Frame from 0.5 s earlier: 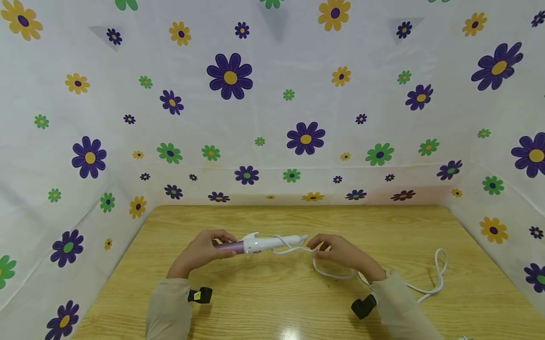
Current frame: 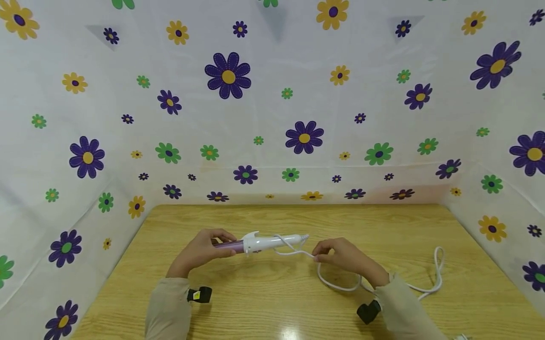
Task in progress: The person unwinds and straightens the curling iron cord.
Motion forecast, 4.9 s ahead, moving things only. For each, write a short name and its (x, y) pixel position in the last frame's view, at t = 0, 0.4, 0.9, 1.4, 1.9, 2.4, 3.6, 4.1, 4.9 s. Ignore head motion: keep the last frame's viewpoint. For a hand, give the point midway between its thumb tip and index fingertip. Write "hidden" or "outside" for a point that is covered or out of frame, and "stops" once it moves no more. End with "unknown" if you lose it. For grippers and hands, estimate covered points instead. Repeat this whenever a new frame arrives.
white and purple curling iron with cord: (258, 244) (264, 245) (267, 250) (255, 244) (238, 239) (224, 245) (224, 251) stops
left hand: (240, 245) (246, 246) (249, 250) (237, 245) (220, 243) (208, 246) (209, 252) (226, 236) (245, 240)
right hand: (314, 256) (313, 252) (325, 233) (356, 225) (378, 227) (376, 234) (378, 238) (398, 254) (413, 275)

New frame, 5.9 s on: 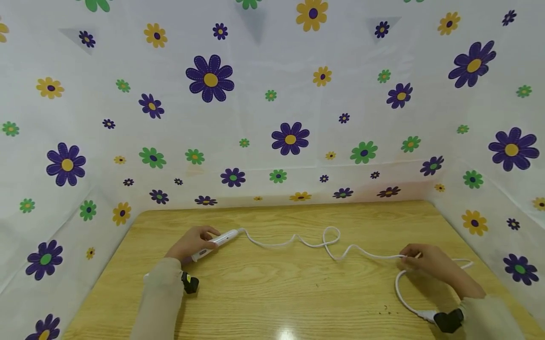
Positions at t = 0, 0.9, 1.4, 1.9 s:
white and purple curling iron with cord: (207, 248) (185, 250) stops
left hand: (223, 238) (200, 237) (200, 239) (197, 241)
right hand: (398, 256) (425, 248) (392, 237) (383, 232)

